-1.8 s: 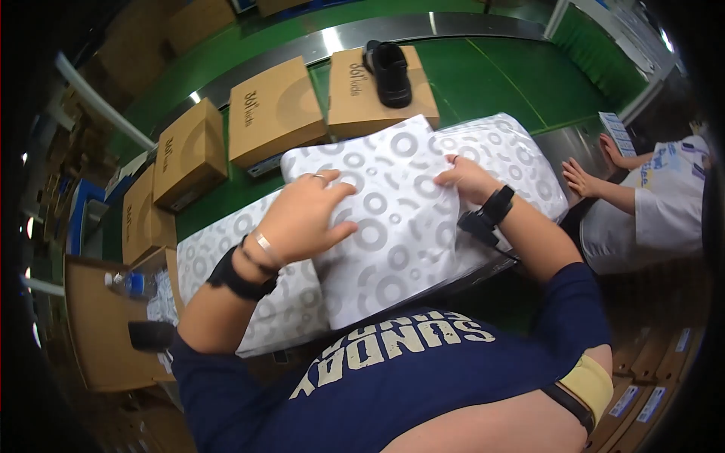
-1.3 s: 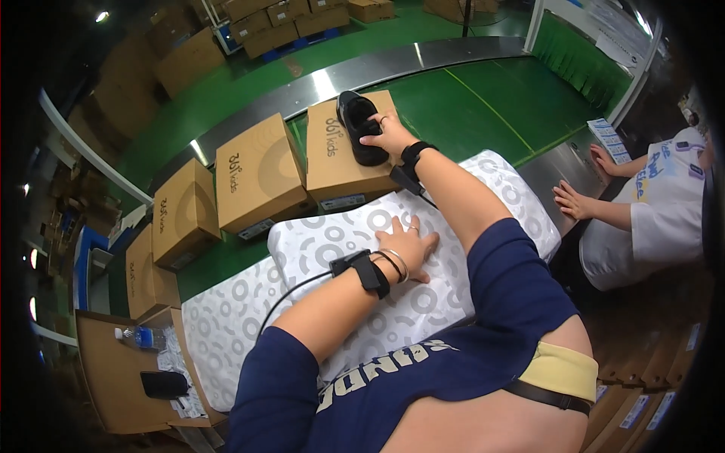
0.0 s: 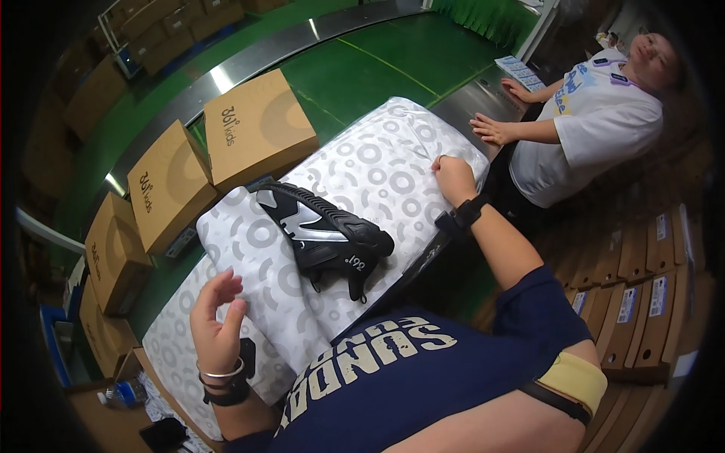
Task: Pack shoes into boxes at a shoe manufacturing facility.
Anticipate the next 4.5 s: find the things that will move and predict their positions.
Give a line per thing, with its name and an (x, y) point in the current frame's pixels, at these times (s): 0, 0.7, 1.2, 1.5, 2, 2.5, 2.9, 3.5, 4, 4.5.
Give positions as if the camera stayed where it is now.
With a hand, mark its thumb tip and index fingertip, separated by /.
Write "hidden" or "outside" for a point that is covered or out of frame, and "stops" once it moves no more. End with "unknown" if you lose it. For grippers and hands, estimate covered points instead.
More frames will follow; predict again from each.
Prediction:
patterned white wrapping paper sheet: (266, 277) (287, 262) (293, 244) (293, 244) (280, 214) (233, 141) (233, 141) (233, 141) (233, 141) hidden
brown 361 kids shoebox: (258, 130) (258, 130) (253, 118) (251, 136) (243, 138) (243, 138) (243, 138) (243, 138) (243, 138) (232, 151)
left hand: (239, 301)/(229, 272) (195, 223)/(190, 215) (199, 158)/(216, 157) (209, 195)/(215, 193) (255, 266)/(212, 225) (143, 231)/(142, 232) (180, 382)/(180, 387) (141, 422)/(145, 430) (176, 188)/(165, 185) (200, 233)/(183, 207)
right hand: (439, 166)/(436, 165) (331, 107)/(330, 85) (297, 130)/(312, 85) (322, 109)/(331, 119) (341, 220)/(318, 174) (291, 203)/(268, 172) (332, 202)/(315, 176) (372, 171)/(361, 151) (332, 141)/(333, 127) (282, 181)/(249, 161)

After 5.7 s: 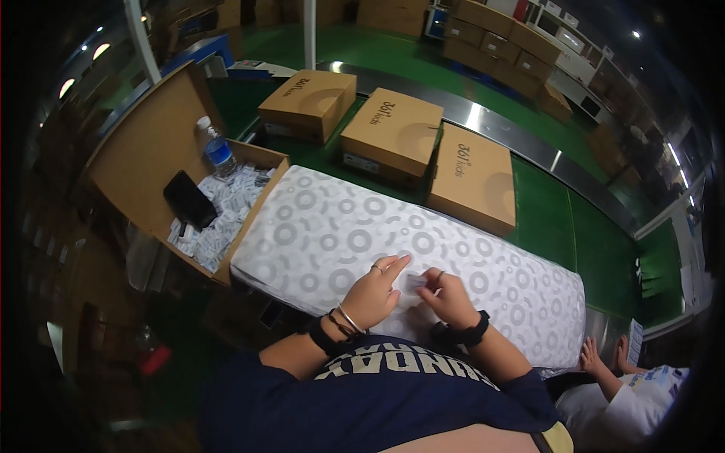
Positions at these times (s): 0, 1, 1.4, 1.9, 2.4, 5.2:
small white desiccant packet: (416, 281) (439, 270) stops
left hand: (393, 292)/(407, 258) (324, 306)/(309, 264) (310, 303)/(301, 262) (197, 372)/(163, 379) (238, 399)/(148, 376) unknown
right hand: (418, 291)/(421, 283) (455, 232)/(465, 220) (483, 278)/(506, 257) (487, 337)/(497, 326) (490, 337)/(493, 328) (489, 334)/(491, 330)

